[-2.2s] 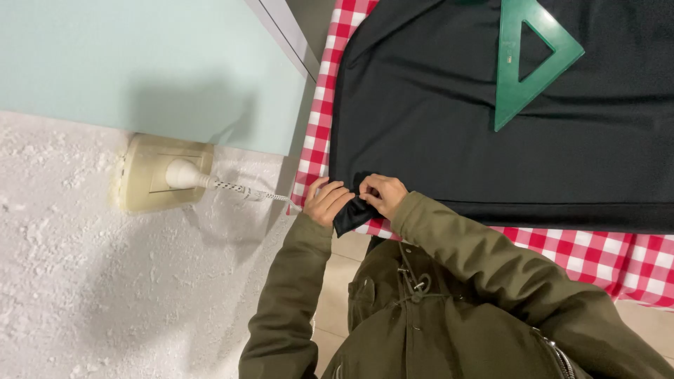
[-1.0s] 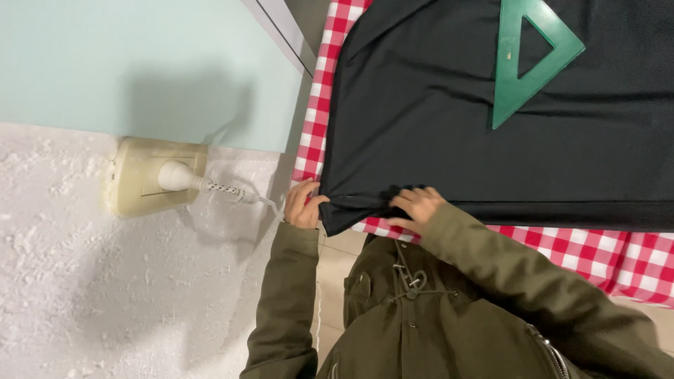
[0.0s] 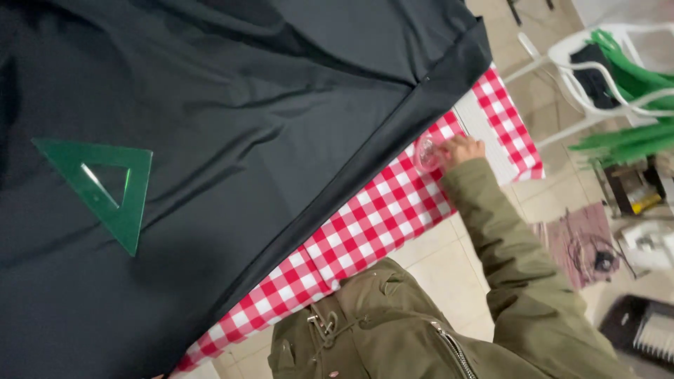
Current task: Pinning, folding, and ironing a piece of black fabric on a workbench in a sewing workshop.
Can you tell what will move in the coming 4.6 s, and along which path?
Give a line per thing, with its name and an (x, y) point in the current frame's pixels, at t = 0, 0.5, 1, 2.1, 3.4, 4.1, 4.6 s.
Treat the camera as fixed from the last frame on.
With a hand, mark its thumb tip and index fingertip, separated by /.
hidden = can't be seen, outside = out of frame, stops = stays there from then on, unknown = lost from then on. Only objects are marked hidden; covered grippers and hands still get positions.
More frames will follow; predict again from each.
black fabric: hidden hidden (234, 148) (227, 125) (231, 130) (181, 118) (282, 101)
silver sewing pin: hidden hidden (447, 148) (132, 289) (139, 285) (150, 314) (150, 314)
right hand: (436, 153)/(442, 148) (446, 162)/(449, 155) (454, 153)/(456, 143) (110, 306)/(106, 304) (113, 298)/(111, 293) (157, 336)/(145, 329) (323, 258)/(306, 257)

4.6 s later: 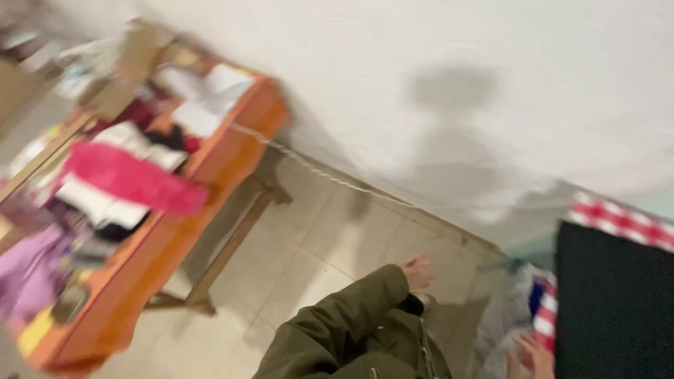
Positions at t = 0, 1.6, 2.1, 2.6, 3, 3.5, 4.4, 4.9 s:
black fabric: (616, 305) (616, 305) (616, 305) (616, 305) (646, 288) (633, 279) (619, 293) (613, 288)
right hand: (515, 350)/(510, 330) outside outside outside outside outside outside outside

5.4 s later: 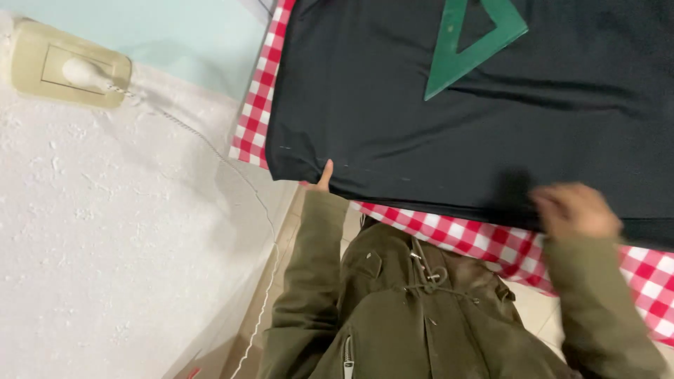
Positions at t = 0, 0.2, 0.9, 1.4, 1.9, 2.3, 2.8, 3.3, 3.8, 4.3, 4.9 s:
black fabric: (495, 105) (492, 106) (473, 111) (474, 108) (481, 114) (526, 123) (514, 118) (526, 127) (506, 128) (498, 126) (508, 130)
silver sewing pin: hidden (343, 170) (314, 157) (314, 157) (320, 159) (350, 142) stops
left hand: (329, 167)/(329, 183) (330, 176)/(321, 168) (335, 180)/(335, 175) (329, 169)/(340, 192) (334, 172)/(344, 200) (353, 195)/(355, 182) (363, 186)/(382, 201) (370, 174)/(387, 175) (386, 211)/(375, 177) (386, 212)/(379, 178) (395, 212)/(389, 180)
right hand: (538, 207)/(535, 203) (364, 170)/(363, 167) (337, 162)/(337, 160) (336, 163)/(338, 160) (338, 165)/(350, 166) (532, 177)/(543, 175) (612, 267)/(618, 260) (597, 305)/(595, 277) (417, 183)/(418, 179) (405, 174)/(405, 172) (413, 176)/(414, 173)

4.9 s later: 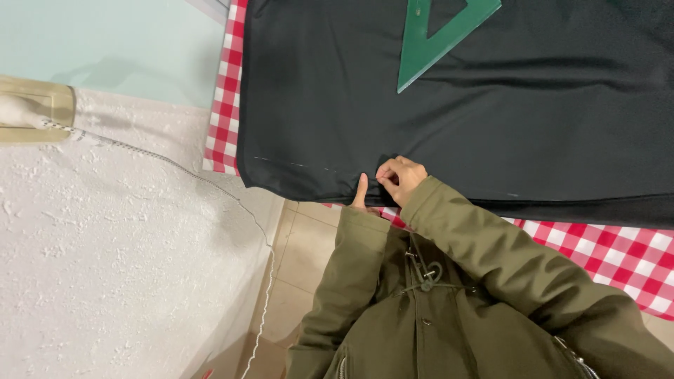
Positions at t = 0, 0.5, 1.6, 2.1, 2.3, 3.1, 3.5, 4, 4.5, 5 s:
black fabric: (474, 105) (486, 109) (399, 115) (408, 109) (403, 118) (418, 120) (487, 94) (475, 95) (448, 93) (449, 96)
silver sewing pin: (376, 177) (380, 181) hidden hidden hidden hidden hidden (347, 170) stops
silver sewing pin: hidden hidden hidden hidden hidden hidden hidden (408, 179) (384, 174) (384, 173)
left hand: (373, 212)/(361, 180) (362, 186)/(379, 207) (300, 217)/(315, 233) (303, 206)/(320, 215) (301, 208)/(322, 217) (312, 201)/(334, 213) (364, 200)/(355, 182) (378, 206)/(363, 176) (370, 204)/(366, 177) (368, 196)/(363, 175)
right hand: (380, 179)/(381, 175) (384, 178)/(389, 175) (667, 228)/(673, 212) (660, 236)/(659, 229) (582, 244)/(585, 237) (587, 245)/(588, 237) (628, 264)/(635, 256) (419, 183)/(416, 177) (387, 174)/(382, 167) (389, 171)/(388, 167)

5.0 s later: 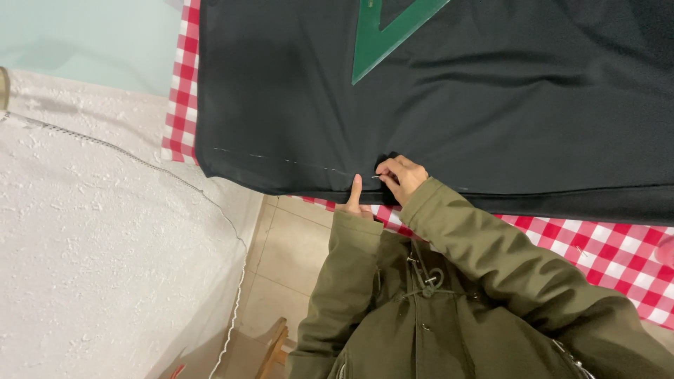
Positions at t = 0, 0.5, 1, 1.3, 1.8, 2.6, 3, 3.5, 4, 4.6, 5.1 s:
black fabric: (448, 100) (457, 97) (459, 101) (464, 100) (465, 101) (450, 111) (455, 117) (447, 115) (485, 104) (464, 100) (476, 105)
silver sewing pin: (376, 176) (379, 178) (382, 184) (385, 184) (382, 187) (389, 199) stops
silver sewing pin: hidden hidden hidden hidden hidden hidden hidden (579, 265) (428, 199) (413, 188) (417, 193)
left hand: (357, 198)/(354, 178) (361, 204)/(362, 177) (365, 202)/(363, 178) (367, 201)/(364, 178) (369, 207)/(369, 180) (373, 203)/(358, 183) (355, 188)/(365, 215) (351, 191)/(365, 216) (403, 220)/(391, 188) (389, 203)/(392, 206) (398, 212)/(394, 188)
right hand: (381, 175)/(380, 171) (382, 175)/(382, 172) (384, 180)/(390, 177) (387, 180)/(395, 178) (386, 181)/(398, 180) (590, 254)/(597, 251) (572, 264)/(578, 261) (586, 268)/(599, 262) (437, 198)/(437, 195) (421, 189)/(422, 186) (425, 191)/(425, 190)

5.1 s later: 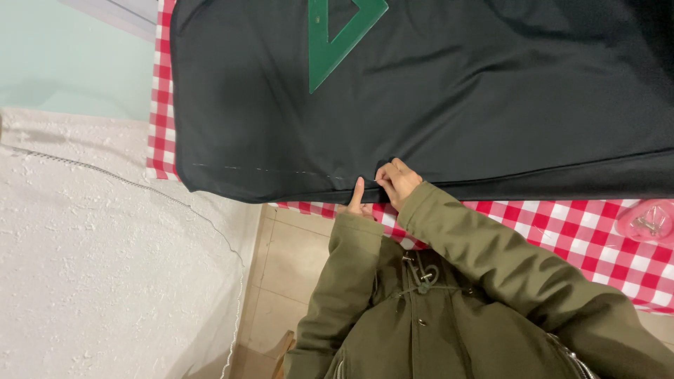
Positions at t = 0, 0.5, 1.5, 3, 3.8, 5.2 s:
black fabric: (421, 95) (426, 95) (421, 96) (363, 108) (370, 100) (388, 100)
silver sewing pin: hidden hidden hidden hidden (479, 197) (378, 183)
left hand: (365, 206)/(358, 183) (366, 216)/(365, 183) (356, 210)/(349, 182) (334, 201)/(329, 185) (354, 207)/(347, 194) (363, 212)/(360, 184)
right hand: (381, 179)/(381, 177) (381, 180)/(393, 179) (434, 209)/(434, 202) (503, 224)/(506, 210) (483, 216)/(480, 201) (383, 182)/(384, 181)

